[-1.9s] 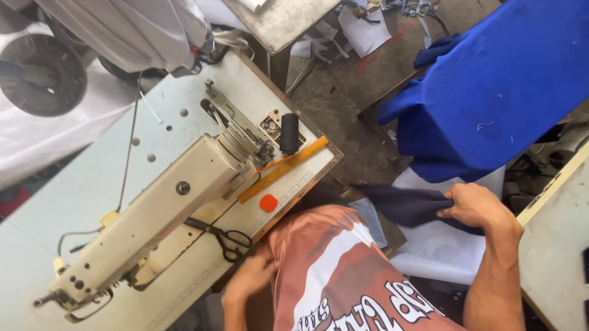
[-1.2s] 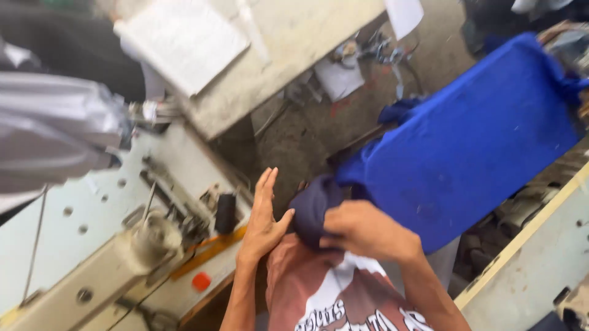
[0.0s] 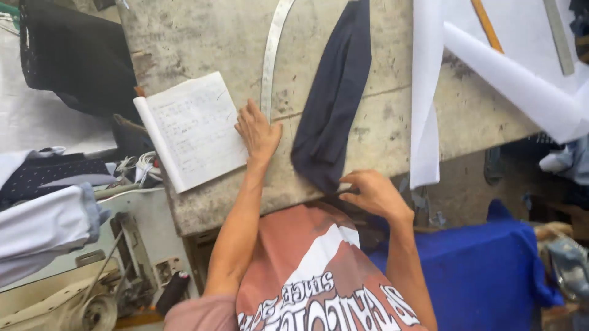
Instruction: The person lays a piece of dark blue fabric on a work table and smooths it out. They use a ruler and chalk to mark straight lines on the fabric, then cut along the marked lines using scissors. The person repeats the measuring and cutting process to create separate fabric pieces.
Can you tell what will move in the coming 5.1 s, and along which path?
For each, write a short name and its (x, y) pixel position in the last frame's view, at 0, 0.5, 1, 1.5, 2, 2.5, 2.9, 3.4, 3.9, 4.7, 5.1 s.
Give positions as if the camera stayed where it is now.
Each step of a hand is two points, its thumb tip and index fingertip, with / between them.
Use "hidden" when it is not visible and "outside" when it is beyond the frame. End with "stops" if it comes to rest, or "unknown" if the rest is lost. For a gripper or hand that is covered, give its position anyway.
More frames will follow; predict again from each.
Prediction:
dark navy fabric piece: (333, 99) (332, 93) (332, 93) (325, 95) (351, 115) (356, 60) (339, 73) (343, 67) (335, 81) (354, 83) (369, 82)
curved metal ruler: (271, 51) (273, 50) (179, 80) (194, 109) stops
left hand: (279, 124)/(251, 99) (272, 110)/(259, 107) (197, 153)/(182, 140) (317, 153)/(305, 134) (289, 79)/(290, 76) (279, 114)/(295, 112) (300, 127)/(283, 110) (286, 125)/(260, 108) (311, 120)/(301, 113) (366, 167)/(343, 144) (311, 116)/(307, 106)
right hand: (347, 197)/(340, 183) (376, 105)/(373, 100) (445, 85)/(450, 78) (348, 95)/(340, 93) (379, 81)/(386, 80) (383, 128)/(383, 108) (403, 86)/(407, 70) (416, 77)/(416, 75) (356, 113)/(358, 103) (447, 129)/(452, 128) (433, 144)/(448, 142)

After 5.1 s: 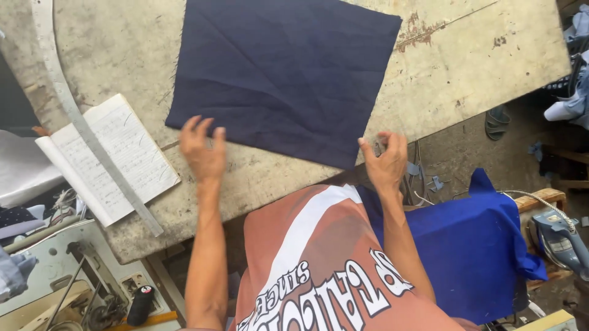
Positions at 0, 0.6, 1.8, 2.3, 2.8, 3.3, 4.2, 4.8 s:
dark navy fabric piece: (281, 78) (290, 79) (189, 112) (196, 113) (212, 114) (213, 119) (214, 115) (218, 113)
left hand: (220, 129)/(211, 120) (211, 158)/(196, 153) (137, 193)/(147, 206) (162, 187)/(150, 199) (173, 190)/(162, 208) (177, 203)/(163, 218) (178, 189)/(158, 204) (179, 205)/(177, 217)
right hand: (362, 141)/(380, 137) (380, 144)/(397, 152) (275, 141)/(268, 113) (305, 128)/(314, 130) (320, 131)/(330, 129) (321, 142)/(331, 134) (326, 138)/(331, 133) (280, 3)/(282, 8)

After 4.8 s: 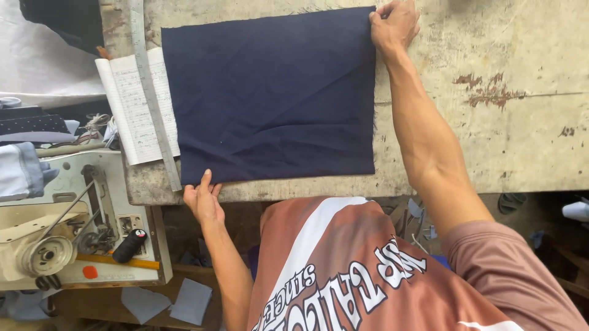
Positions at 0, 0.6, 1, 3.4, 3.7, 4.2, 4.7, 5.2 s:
dark navy fabric piece: (273, 97) (272, 97) (282, 89) (302, 91) (298, 90) (298, 90) (293, 84) (317, 88)
left hand: (207, 172)/(200, 182) (206, 173)/(199, 175) (211, 164)/(204, 165) (208, 160)/(206, 162) (203, 172)/(202, 170) (206, 171)/(205, 171) (208, 164)/(199, 165) (224, 162)/(218, 160)

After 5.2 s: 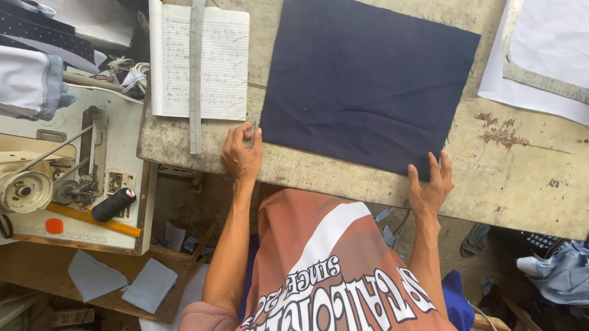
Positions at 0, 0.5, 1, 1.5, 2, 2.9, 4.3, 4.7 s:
dark navy fabric piece: (365, 85) (365, 91) (387, 94) (360, 51) (312, 79) (323, 102) (351, 81) (335, 86)
left hand: (257, 131)/(251, 128) (243, 133)/(237, 136) (306, 129)/(296, 121) (331, 57)/(336, 47) (283, 161)/(284, 157) (383, 37)/(380, 33) (362, 46)/(361, 35) (276, 100)/(275, 90)
right hand: (411, 166)/(429, 154) (454, 172)/(454, 176) (302, 139)/(310, 107) unknown

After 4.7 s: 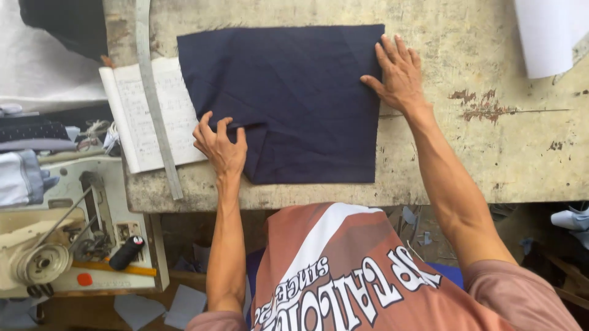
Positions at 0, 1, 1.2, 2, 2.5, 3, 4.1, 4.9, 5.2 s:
dark navy fabric piece: (287, 103) (290, 98) (293, 99) (304, 96) (317, 88) (311, 106) stops
red-orange tailor's chalk: (85, 279) (85, 279) (85, 279) (85, 279) (85, 279) (85, 279) (85, 279) (102, 274) hidden
left hand: (236, 129)/(232, 120) (203, 154)/(192, 146) (201, 156)/(191, 150) (210, 158)/(202, 153) (214, 158)/(206, 154) (219, 201)/(216, 200) (111, 289)/(107, 291) (104, 266)/(96, 277) (96, 266)/(97, 277)
right hand: (363, 73)/(378, 40) (395, 27)/(398, 29) (397, 25)/(405, 20) (413, 23)/(418, 20) (439, 20)/(442, 22) (352, 131)/(360, 108) (200, 289)/(202, 274) (199, 284)/(207, 261) (182, 296)/(181, 277)

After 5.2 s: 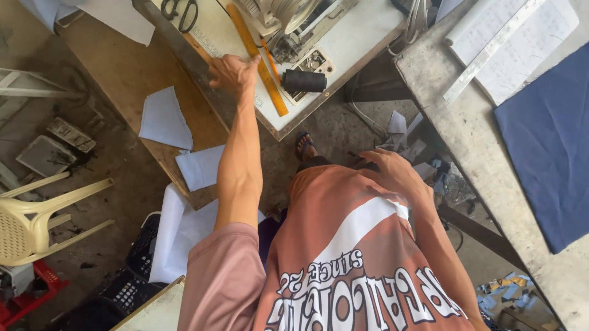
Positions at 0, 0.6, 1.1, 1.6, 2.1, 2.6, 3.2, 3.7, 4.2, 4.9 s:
orange straight ruler: (258, 61) (257, 60) (255, 63) (190, 82) (216, 167) (427, 110) (576, 205) (582, 209) (574, 215) (580, 212)
red-orange tailor's chalk: hidden hidden hidden (240, 70) (250, 101) (462, 181) (575, 295) (570, 287) (573, 286) (580, 287)
left hand: (260, 56)/(246, 66) (261, 62)/(252, 63) (258, 61)/(252, 66) (202, 87)/(191, 85) (220, 173)/(210, 164) (430, 120)/(449, 107) (581, 218)/outside (585, 221)/outside (578, 225)/outside (585, 223)/outside
right hand: (361, 171)/(362, 155) (301, 150)/(297, 136) (284, 117)/(283, 110) (256, 103)/(245, 86) (256, 107)/(256, 105) (455, 177)/(459, 170) (582, 292)/(576, 291) (576, 282)/(566, 285) (581, 283)/(570, 285) (588, 285)/(576, 287)

